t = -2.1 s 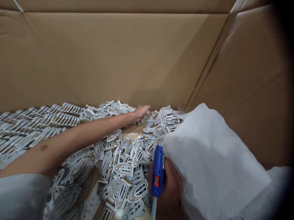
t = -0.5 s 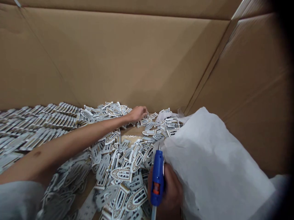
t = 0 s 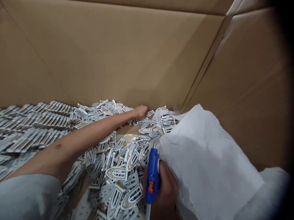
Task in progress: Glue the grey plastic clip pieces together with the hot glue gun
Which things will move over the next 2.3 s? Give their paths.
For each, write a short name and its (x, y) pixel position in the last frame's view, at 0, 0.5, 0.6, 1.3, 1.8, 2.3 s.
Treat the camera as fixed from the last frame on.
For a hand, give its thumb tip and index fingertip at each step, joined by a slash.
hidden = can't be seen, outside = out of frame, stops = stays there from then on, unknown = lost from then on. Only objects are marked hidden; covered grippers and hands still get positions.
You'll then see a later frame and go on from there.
blue hot glue gun: (152, 174) (153, 173) (152, 172) (152, 168) stops
left hand: (146, 117)/(146, 116) (146, 111)/(145, 108) (144, 113)/(145, 111) (138, 135)/(138, 132) (137, 135)/(132, 136) (114, 158)/(111, 172)

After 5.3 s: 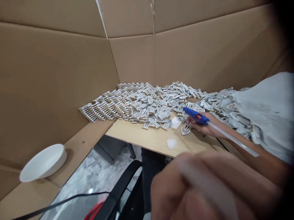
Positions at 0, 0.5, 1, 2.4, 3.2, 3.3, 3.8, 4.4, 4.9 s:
blue hot glue gun: (196, 116) (188, 122) (210, 103) (206, 109) (205, 111) (202, 111) (210, 109) (201, 116) (187, 126)
grey arched plastic clip piece: (186, 129) (185, 130) (186, 118) (180, 122) (180, 122) (180, 121) (183, 121) (178, 124) (165, 121)
small translucent plastic sheet: hidden (167, 128) (177, 121) (177, 128) (180, 122) (180, 122) (184, 126) hidden hidden
right hand: (182, 120)/(185, 119) (189, 135)/(185, 127) (190, 113)/(196, 114) (188, 119)/(191, 120) (187, 121)/(189, 118) (186, 120)/(191, 121) (190, 117)/(201, 118) (183, 122)/(191, 115) (181, 139)/(191, 134)

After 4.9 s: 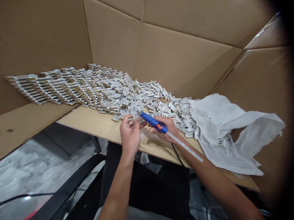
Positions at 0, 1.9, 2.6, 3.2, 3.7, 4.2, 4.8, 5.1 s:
blue hot glue gun: (153, 123) (158, 121) (164, 110) (162, 116) (159, 118) stops
grey arched plastic clip piece: (136, 116) (137, 117) (142, 119) (138, 122) stops
left hand: (140, 117)/(134, 117) (144, 117)/(137, 115) (144, 119)/(142, 125) (138, 116)/(134, 127) stops
right hand: (147, 134)/(156, 130) (149, 127)/(154, 129) (156, 115)/(165, 119) (160, 121)/(158, 126) (152, 123)/(157, 126) stops

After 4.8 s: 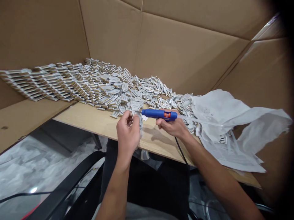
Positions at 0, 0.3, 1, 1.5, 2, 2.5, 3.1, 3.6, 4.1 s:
blue hot glue gun: (159, 114) (160, 114) (159, 115) (156, 118) (156, 120) (170, 106) (163, 109) stops
grey arched plastic clip piece: (137, 119) (137, 119) (137, 119) (133, 118) (132, 117) (143, 117) (143, 114) stops
left hand: (137, 115)/(132, 125) (137, 115)/(132, 125) (137, 115)/(132, 125) (136, 115)/(133, 125) (137, 115)/(132, 125) (143, 113)/(142, 114) (145, 113)/(145, 121) (148, 113)/(149, 116) (146, 113)/(146, 116)
right hand: (153, 121)/(158, 123) (152, 120)/(158, 124) (150, 121)/(160, 124) (149, 126)/(161, 126) (149, 123)/(159, 123) (155, 113)/(153, 113) (146, 120)/(157, 122) (152, 117)/(157, 116) (152, 115)/(158, 115)

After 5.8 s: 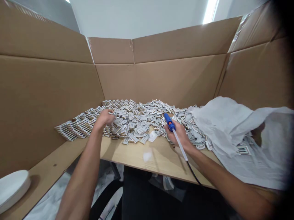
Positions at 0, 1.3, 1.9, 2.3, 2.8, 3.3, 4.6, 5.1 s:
blue hot glue gun: (169, 122) (167, 123) (161, 128) (163, 127) (165, 123) (160, 131) (165, 126) (160, 130)
grey arched plastic clip piece: hidden hidden hidden hidden (159, 129) (152, 136) (150, 137) (150, 138)
small translucent plastic sheet: (147, 156) (147, 156) (149, 152) (152, 146) (148, 139) (149, 139) hidden hidden
left hand: (114, 119)/(115, 116) (120, 118)/(120, 118) (148, 155)/(148, 151) (151, 144)/(153, 145) (149, 136)/(151, 137) (151, 138)/(151, 136) (150, 138)/(146, 137) (154, 141)/(150, 136)
right hand: (165, 126)/(169, 128) (165, 130)/(166, 129) (165, 135)/(164, 133) (166, 132)/(165, 130) (159, 130)/(161, 126) (155, 138)/(154, 133) (156, 134)/(161, 133) (155, 139)/(158, 136)

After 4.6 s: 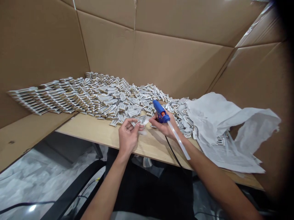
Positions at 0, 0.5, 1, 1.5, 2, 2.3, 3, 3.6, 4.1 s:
blue hot glue gun: (161, 112) (155, 115) (154, 116) (154, 116) (150, 119) (150, 121) stops
grey arched plastic clip piece: (142, 121) (142, 122) (142, 123) (141, 123) (135, 122) stops
right hand: (150, 119)/(155, 119) (148, 124)/(150, 121) (148, 125)/(150, 122) (146, 123)/(152, 122) (145, 123)/(148, 130) (145, 124)/(150, 131) (145, 124)/(150, 132) stops

